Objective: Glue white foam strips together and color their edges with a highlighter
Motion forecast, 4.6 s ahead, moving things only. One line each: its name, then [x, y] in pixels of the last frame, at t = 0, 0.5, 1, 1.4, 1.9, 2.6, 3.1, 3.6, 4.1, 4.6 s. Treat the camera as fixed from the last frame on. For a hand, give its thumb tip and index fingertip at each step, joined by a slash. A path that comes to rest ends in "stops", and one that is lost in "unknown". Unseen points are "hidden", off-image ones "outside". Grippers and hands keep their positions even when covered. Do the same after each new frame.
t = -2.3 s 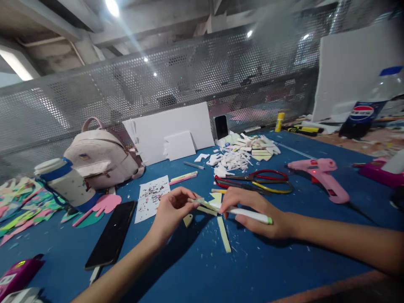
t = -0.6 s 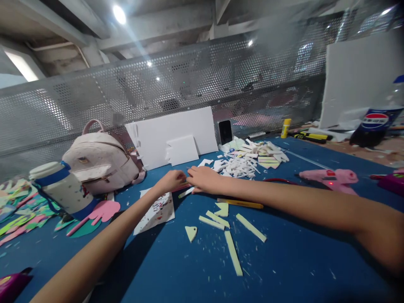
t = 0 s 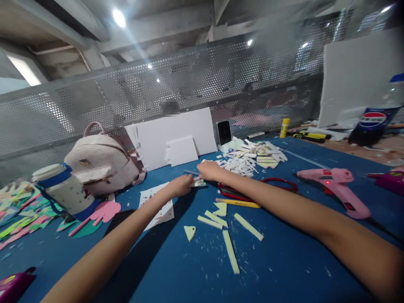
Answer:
white highlighter with green end: [198, 183] [173, 160] [179, 168] [186, 165] [191, 181] [184, 188] stops
yellow highlighter: hidden [178, 171] [186, 176] hidden hidden [183, 185] stops
slim gray pen: [192, 173] [195, 145] [191, 160] hidden hidden hidden hidden hidden hidden hidden
triangular foam piece with dot: [189, 231] [189, 231] [189, 231] [189, 231] [189, 231] [189, 231] [195, 249] [199, 248] [192, 244] [188, 242]
narrow foam strip: [210, 222] [210, 222] [210, 222] [210, 222] [210, 222] [210, 222] [210, 221] [208, 232] [208, 241] [201, 241]
left hand: [196, 187]/[195, 182] [189, 161]/[189, 161] [195, 169]/[197, 168] [194, 172]/[192, 171] [191, 181]/[189, 174] [180, 235]/[186, 226] [183, 261]/[184, 251] [189, 258]/[191, 243] [194, 258]/[185, 241] [196, 259]/[185, 231]
right hand: [198, 176]/[198, 170] [193, 162]/[193, 157] [189, 167]/[189, 162] [189, 162]/[189, 157] [187, 164]/[186, 159] [224, 225]/[196, 216] [221, 229]/[198, 220] [214, 248]/[203, 224] [213, 263]/[203, 233] [223, 237]/[204, 214]

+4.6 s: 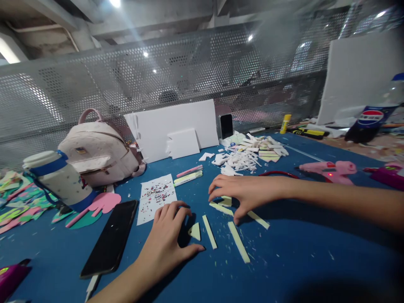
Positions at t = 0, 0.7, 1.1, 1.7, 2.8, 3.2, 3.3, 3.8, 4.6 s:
jagged foam strip: [222, 209] [215, 225] stops
long foam strip: [239, 242] [239, 242] [236, 237] [221, 226] stops
straight foam strip: [258, 220] [258, 220] [258, 220] [258, 220] [264, 219] [266, 223] [267, 223] [227, 223] [228, 223]
left hand: [204, 248]/[192, 221] [204, 246]/[196, 220] [202, 244]/[197, 221] [215, 250]/[205, 218] [209, 246]/[205, 218] [209, 245]/[206, 218] [210, 245]/[206, 218] [211, 246]/[207, 217] [210, 245]/[205, 215]
right hand: [232, 226]/[211, 205] [223, 246]/[212, 215] [245, 262]/[225, 219] [234, 232]/[217, 204] [269, 234]/[245, 208] [290, 231]/[251, 217] [288, 228]/[253, 220] [240, 239]/[221, 213] [236, 207]/[234, 202]

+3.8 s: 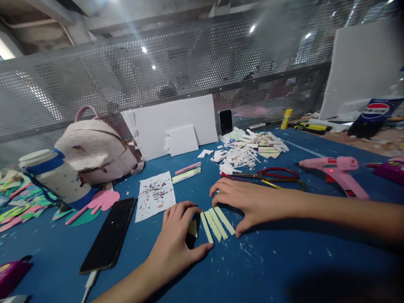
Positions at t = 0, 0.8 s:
right hand: [237, 236]/[219, 210] [233, 204]/[232, 199]

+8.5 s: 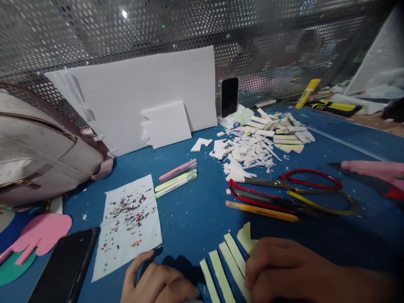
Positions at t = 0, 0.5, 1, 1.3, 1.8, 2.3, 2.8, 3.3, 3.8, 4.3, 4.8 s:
narrow foam strip: [210, 282] [210, 282] [210, 282] [210, 282] [210, 282] [216, 290] outside outside outside stops
jagged foam strip: [222, 276] [222, 276] [222, 276] [222, 276] [222, 276] [222, 276] [222, 276] [222, 276] [222, 276] [222, 276] [236, 291]

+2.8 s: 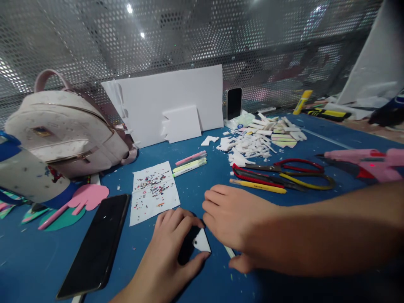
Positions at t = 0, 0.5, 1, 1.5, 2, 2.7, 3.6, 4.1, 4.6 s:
narrow foam strip: [229, 250] [218, 241] stops
right hand: [228, 266]/[213, 225] [226, 272]/[211, 225] [236, 257]/[214, 210] [241, 257]/[221, 214] [249, 256]/[232, 222] [234, 260]/[213, 213] [261, 251]/[235, 216] unknown

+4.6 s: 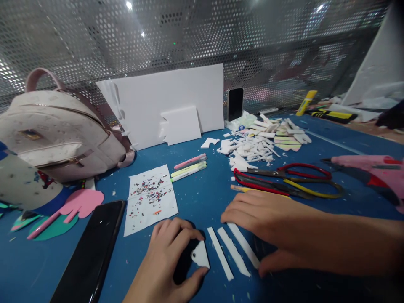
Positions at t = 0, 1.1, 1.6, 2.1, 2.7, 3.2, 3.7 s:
straight foam strip: hidden [258, 228] [254, 239] [251, 234] stops
fishtail-shaped foam piece: hidden hidden hidden [253, 213] [257, 212] [263, 215] hidden
right hand: [258, 272]/[227, 230] [280, 250]/[250, 232] [268, 268]/[241, 231] [263, 248]/[234, 201] [264, 229]/[248, 205] [261, 227]/[261, 213] unknown

